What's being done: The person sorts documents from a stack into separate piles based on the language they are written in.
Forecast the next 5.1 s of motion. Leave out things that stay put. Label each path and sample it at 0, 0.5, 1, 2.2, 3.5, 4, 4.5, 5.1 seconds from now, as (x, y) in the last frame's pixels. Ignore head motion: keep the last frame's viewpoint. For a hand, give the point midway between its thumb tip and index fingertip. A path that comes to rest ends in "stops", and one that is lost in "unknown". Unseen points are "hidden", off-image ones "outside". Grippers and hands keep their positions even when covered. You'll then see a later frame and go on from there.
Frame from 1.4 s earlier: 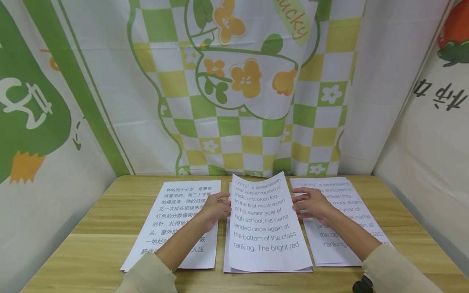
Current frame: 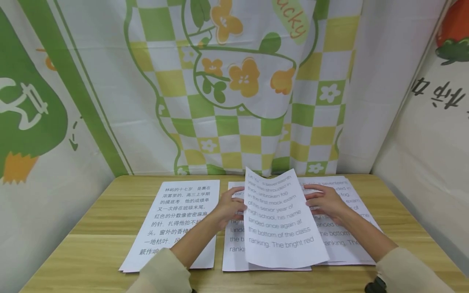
white sheet with English text: (280, 218) (289, 216) (293, 216) (321, 217) (339, 217) stops
left hand: (239, 196) (247, 195) (252, 194) (274, 199) (293, 213) (294, 211) (293, 211) (285, 207)
right hand: (298, 194) (307, 193) (310, 195) (333, 194) unknown

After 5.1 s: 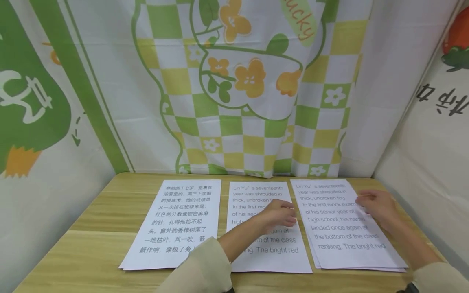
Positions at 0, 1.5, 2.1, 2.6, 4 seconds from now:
white sheet with English text: (265, 224) (265, 224) (267, 225) (272, 228) (309, 220)
left hand: (287, 209) (221, 199) (224, 200) (230, 204) (261, 200)
right hand: (348, 194) (293, 202) (291, 204) (291, 203) (323, 193)

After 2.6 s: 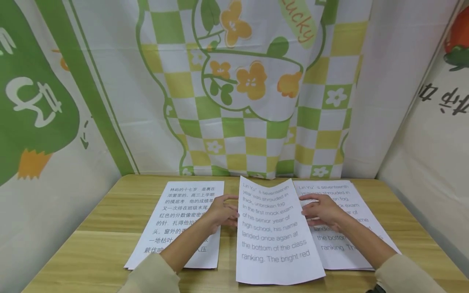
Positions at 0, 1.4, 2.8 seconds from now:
white sheet with English text: (274, 229) (312, 221) hidden
left hand: (232, 205) (264, 201) unknown
right hand: (293, 204) (326, 194) unknown

